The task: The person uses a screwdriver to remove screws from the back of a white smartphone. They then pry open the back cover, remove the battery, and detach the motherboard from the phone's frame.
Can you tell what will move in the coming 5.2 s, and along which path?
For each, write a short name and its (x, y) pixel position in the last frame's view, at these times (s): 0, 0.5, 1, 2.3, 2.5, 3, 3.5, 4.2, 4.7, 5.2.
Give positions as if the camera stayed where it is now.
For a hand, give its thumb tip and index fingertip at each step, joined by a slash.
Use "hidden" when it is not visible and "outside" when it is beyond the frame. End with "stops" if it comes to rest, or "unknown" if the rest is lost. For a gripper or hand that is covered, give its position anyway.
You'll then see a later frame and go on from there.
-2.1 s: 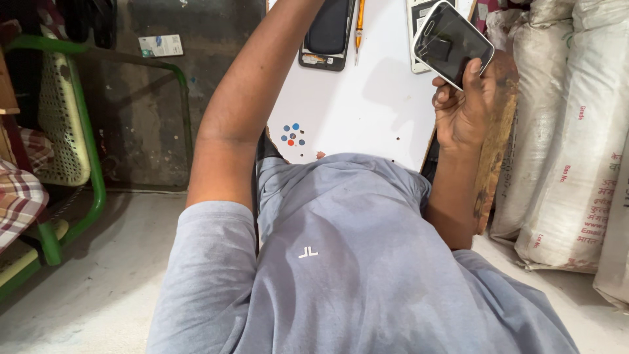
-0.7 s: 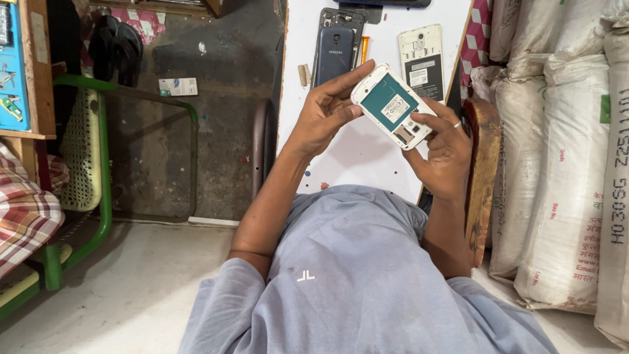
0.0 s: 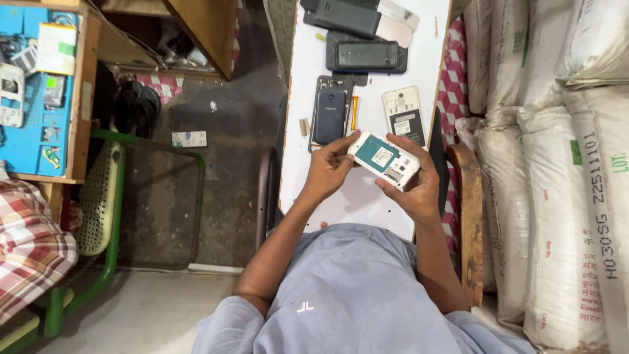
Samsung smartphone with green motherboard: (384, 160) (393, 156) (395, 158) (409, 151) (431, 156) (414, 152) (409, 156) (409, 162) (413, 160) (405, 163)
white plastic phone housing frame: (384, 160) (393, 156) (395, 158) (409, 151) (434, 156) (414, 152) (409, 156) (409, 162) (413, 160) (405, 163)
left hand: (352, 155)/(357, 132) (358, 161)/(364, 142) (362, 158)/(358, 152) outside/(431, 345) (417, 172)/(416, 161) (360, 169)/(357, 152) (364, 165)/(366, 157) stops
right hand: (376, 183)/(402, 139) (379, 166)/(402, 142) (371, 172)/(400, 139) (406, 158)/(420, 134) (406, 157)/(418, 136) (413, 160)/(428, 131) (395, 163)/(419, 139) (393, 169)/(421, 147) (404, 168)/(415, 140) (393, 174)/(418, 152)

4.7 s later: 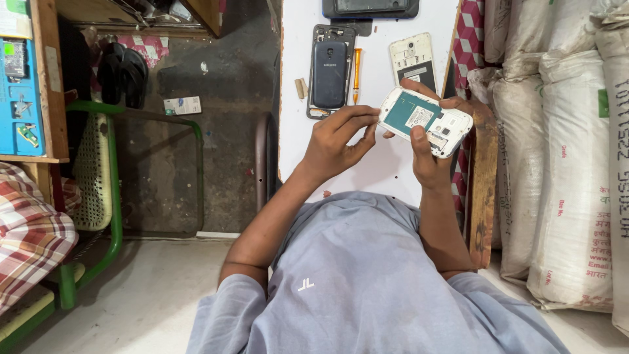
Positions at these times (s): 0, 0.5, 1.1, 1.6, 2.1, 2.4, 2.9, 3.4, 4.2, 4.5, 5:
right hand: (415, 132)/(428, 100) (403, 139)/(432, 113) (413, 140)/(431, 112) (407, 143)/(425, 115) (406, 146)/(417, 123) (410, 147)/(425, 121) (406, 143)/(418, 120) (402, 135)/(432, 109) (415, 112)/(435, 95) (436, 110)/(434, 91) (437, 111)/(437, 91)

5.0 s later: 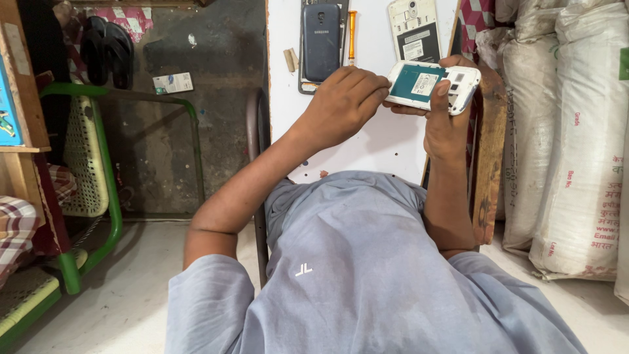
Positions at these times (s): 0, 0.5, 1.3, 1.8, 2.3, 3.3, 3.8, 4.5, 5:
Samsung smartphone with green motherboard: (432, 87) (430, 86) (429, 89) (425, 95) (427, 94) (403, 81) (397, 80) (396, 99) (393, 107)
white plastic phone housing frame: (432, 87) (430, 86) (429, 89) (425, 95) (427, 94) (403, 81) (397, 80) (394, 99) (385, 110)
right hand: (445, 82)/(445, 60) (466, 75)/(437, 59) (463, 82)/(437, 63) (408, 110)/(439, 75) (410, 110)/(438, 65) (459, 67)/(425, 47) (444, 77)/(417, 59) (404, 85)/(388, 81) (398, 93)/(383, 92)

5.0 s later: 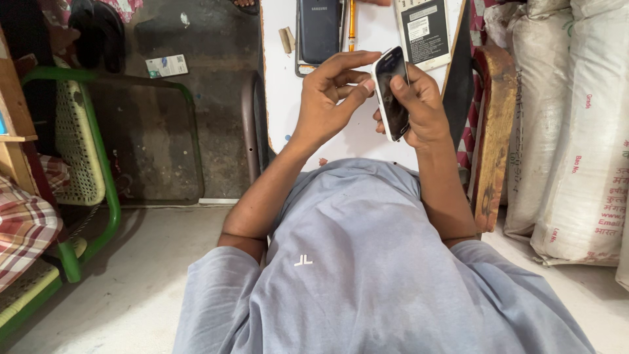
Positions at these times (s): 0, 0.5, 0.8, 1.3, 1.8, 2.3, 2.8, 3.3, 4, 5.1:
Samsung smartphone with green motherboard: (393, 93) (377, 112) (377, 115) (387, 137) (388, 160) (396, 123) (389, 78) (392, 84) (401, 75) (388, 77)
white plastic phone housing frame: (384, 97) (375, 112) (374, 115) (385, 137) (386, 160) (392, 123) (385, 80) (390, 83) (399, 75) (388, 79)
left hand: (367, 86)/(372, 58) (347, 107)/(354, 84) (346, 110)/(355, 88) (370, 133)/(370, 114) (380, 169)/(383, 124) (380, 167)/(392, 115) (364, 120)/(370, 83) (375, 130)/(377, 97) (377, 125)/(382, 81) (356, 110)/(353, 62)
right hand: (398, 78)/(382, 77) (374, 106)/(373, 103) (370, 109)/(372, 108) (384, 128)/(381, 126) (393, 140)/(387, 136) (406, 100)/(395, 99) (400, 49)/(389, 56) (401, 59)/(392, 66) (418, 47)/(401, 50) (410, 45)/(408, 31)

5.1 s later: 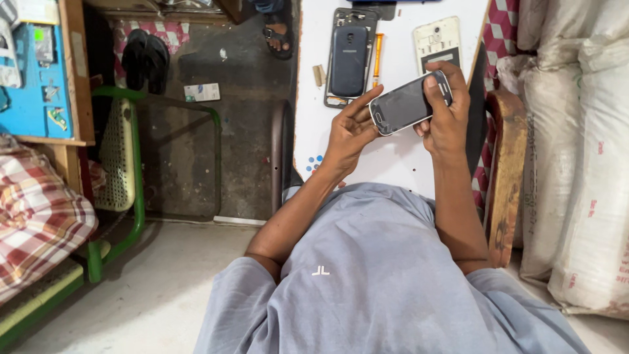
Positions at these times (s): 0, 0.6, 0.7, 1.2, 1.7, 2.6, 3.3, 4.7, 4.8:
Samsung smartphone with green motherboard: (410, 103) (405, 99) (404, 99) (410, 98) (399, 93) (410, 92) (405, 95) (412, 96) (412, 95)
white plastic phone housing frame: (410, 104) (405, 100) (404, 100) (410, 99) (399, 94) (406, 94) (403, 95) (413, 96) (413, 95)
left hand: (380, 130)/(380, 89) (375, 123)/(367, 78) (373, 121)/(366, 77) (387, 115)/(372, 70) (390, 113)/(363, 63) (404, 138)/(388, 79) (394, 119)/(394, 107) (408, 143)/(418, 110) (409, 144)/(419, 110)
right hand: (431, 77)/(429, 67) (436, 82)/(433, 76) (434, 84)/(432, 78) (444, 92)/(442, 85) (429, 93)/(433, 90) (434, 91)/(417, 77) (424, 93)/(421, 77) (440, 90)/(411, 78) (440, 90)/(408, 83)

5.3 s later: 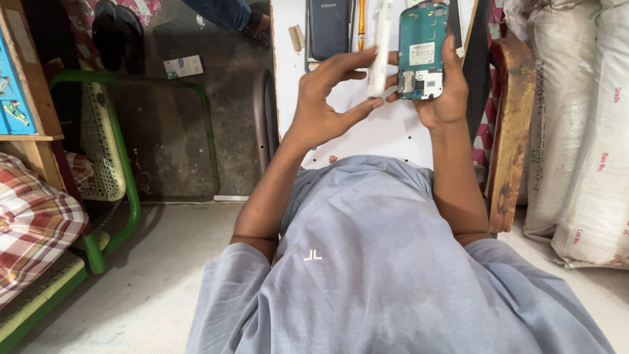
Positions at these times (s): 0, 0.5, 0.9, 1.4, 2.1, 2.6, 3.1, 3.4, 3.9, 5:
Samsung smartphone with green motherboard: (423, 50) (437, 47) (435, 49) (434, 49) (414, 54) (412, 52) (422, 60) (425, 66) (429, 71) (426, 78)
white plastic phone housing frame: (379, 48) (379, 33) (378, 30) (391, 32) stops
left hand: (380, 103)/(372, 50) (369, 81)/(354, 34) (374, 69)/(356, 35) (383, 71)/(376, 47) (417, 105)/(408, 75) (416, 108)/(403, 87) (423, 115)/(402, 91) (424, 122)/(406, 96) (427, 128)/(425, 83) (422, 139)/(421, 96)
right hand: (455, 40)/(418, 30) (473, 38)/(437, 19) (472, 39)/(438, 18) (471, 37)/(419, 36) (448, 46)/(422, 23) (442, 48)/(415, 26) (460, 50)/(415, 51) (465, 58)/(424, 44) (471, 65)/(431, 46) (467, 75)/(437, 49)

